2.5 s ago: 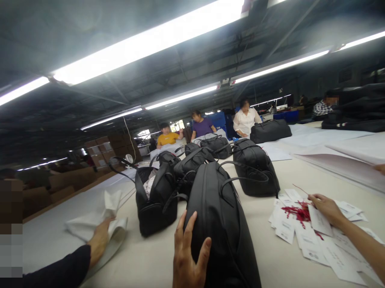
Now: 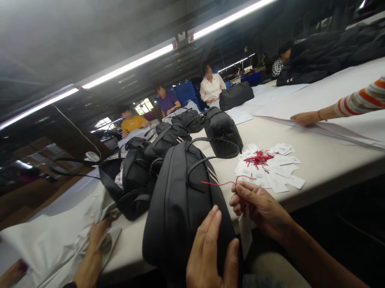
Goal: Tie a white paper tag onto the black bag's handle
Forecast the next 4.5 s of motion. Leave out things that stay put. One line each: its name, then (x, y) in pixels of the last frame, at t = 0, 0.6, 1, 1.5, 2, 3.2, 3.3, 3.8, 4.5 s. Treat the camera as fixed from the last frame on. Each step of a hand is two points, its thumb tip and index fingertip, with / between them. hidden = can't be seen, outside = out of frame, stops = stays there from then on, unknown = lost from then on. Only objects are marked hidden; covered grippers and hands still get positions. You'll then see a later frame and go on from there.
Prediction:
white paper tag with red string: (245, 232) (255, 253) (248, 228) (226, 230) (220, 200) (227, 223) (224, 223) (226, 227) (214, 210)
left hand: (236, 239)/(223, 210) (244, 236)/(231, 218) unknown
right hand: (236, 187)/(233, 193) (234, 180)/(233, 185) (228, 185)/(227, 190) (192, 194)/(198, 198) (193, 182)/(197, 184) (188, 192)/(196, 198) (189, 192)/(196, 198) (193, 205)/(201, 208) (182, 170)/(183, 169)

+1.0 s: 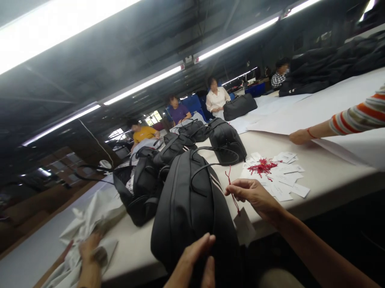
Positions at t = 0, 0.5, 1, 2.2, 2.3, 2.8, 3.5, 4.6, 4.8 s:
white paper tag with red string: (244, 227) (225, 229) (220, 203) (225, 222) (223, 223) (224, 225) (215, 213) stops
right hand: (226, 188)/(226, 194) (194, 195)/(201, 200) (196, 186)/(199, 188) (191, 193)/(199, 200) (192, 193)/(198, 200) (195, 205)/(202, 209) (187, 175)/(187, 175) (182, 179)/(180, 180) (182, 179)/(180, 179)

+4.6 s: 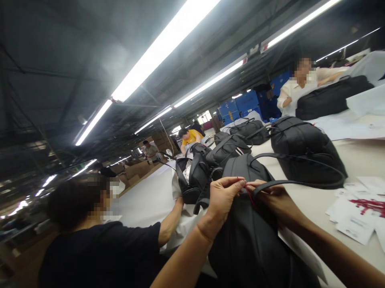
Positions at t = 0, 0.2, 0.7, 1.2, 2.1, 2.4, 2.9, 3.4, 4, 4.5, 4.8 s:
white paper tag with red string: (303, 252) (301, 254) (304, 252) (298, 245) (307, 247) (309, 248) (309, 244) (307, 244) (301, 240) stops
left hand: (247, 181)/(245, 180) (248, 181)/(244, 180) (250, 183)/(244, 178) (245, 182)/(241, 179) (261, 200)/(254, 201) (261, 201)/(257, 201) (267, 210)/(261, 215) (263, 202)/(261, 203) (260, 200)/(260, 202) (263, 203)/(262, 204) (263, 204)/(262, 206)
right hand: (247, 188)/(241, 187) (247, 187)/(241, 185) (249, 185)/(244, 187) (258, 190)/(252, 190) (257, 204)/(254, 198) (258, 205)/(255, 196) (259, 211)/(252, 200) (260, 198)/(258, 195) (262, 199)/(256, 186) (266, 196)/(257, 188) (271, 201)/(257, 196)

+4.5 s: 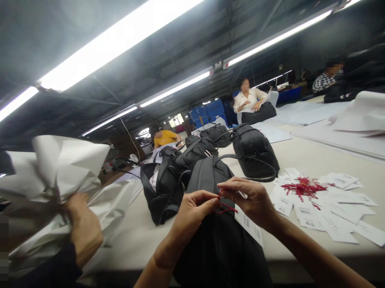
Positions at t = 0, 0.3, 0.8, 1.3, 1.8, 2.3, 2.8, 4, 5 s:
white paper tag with red string: (248, 226) (248, 225) (249, 226) (238, 211) (229, 211) hidden hidden hidden hidden
left hand: (222, 200)/(222, 201) (222, 201)/(222, 203) (222, 200)/(221, 201) (220, 192)/(220, 195) (212, 198)/(217, 193) (204, 216)/(210, 217) (209, 198)/(211, 199) (205, 199)/(205, 200) (206, 200)/(207, 201)
right hand: (224, 193)/(217, 187) (227, 197)/(217, 195) (225, 194)/(221, 196) (227, 178)/(223, 178) (216, 197)/(215, 199) (212, 202)/(208, 206) (215, 198)/(214, 201) (208, 202)/(202, 194) (206, 200)/(206, 200)

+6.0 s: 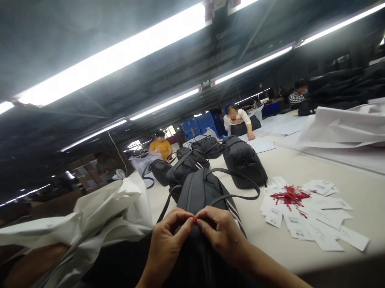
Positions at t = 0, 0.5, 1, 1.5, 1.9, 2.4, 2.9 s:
white paper tag with red string: (232, 214) (233, 222) (232, 218) (232, 218) (232, 218) (217, 214) (219, 213)
left hand: (194, 219)/(194, 222) (189, 217)/(189, 219) (189, 218)/(190, 220) (188, 216)/(186, 219) (196, 224)/(198, 211) (193, 241)/(193, 249) (187, 241)/(188, 249)
right hand: (196, 221)/(192, 224) (190, 218)/(185, 217) (192, 221)/(188, 220) (191, 220)/(186, 215) (193, 220)/(187, 222) (200, 234)/(195, 240) (206, 233)/(199, 235)

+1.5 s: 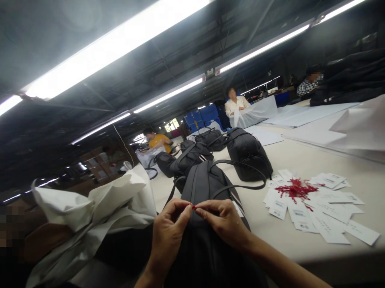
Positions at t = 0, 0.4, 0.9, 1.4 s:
white paper tag with red string: (236, 210) (236, 209) (221, 205) (223, 204)
left hand: (192, 206)/(190, 209) (200, 214)/(202, 201) (197, 229)/(197, 237) (192, 229)/(193, 236)
right hand: (196, 210)/(190, 205) (197, 210)/(192, 211) (204, 224)/(199, 229) (210, 223)/(203, 224)

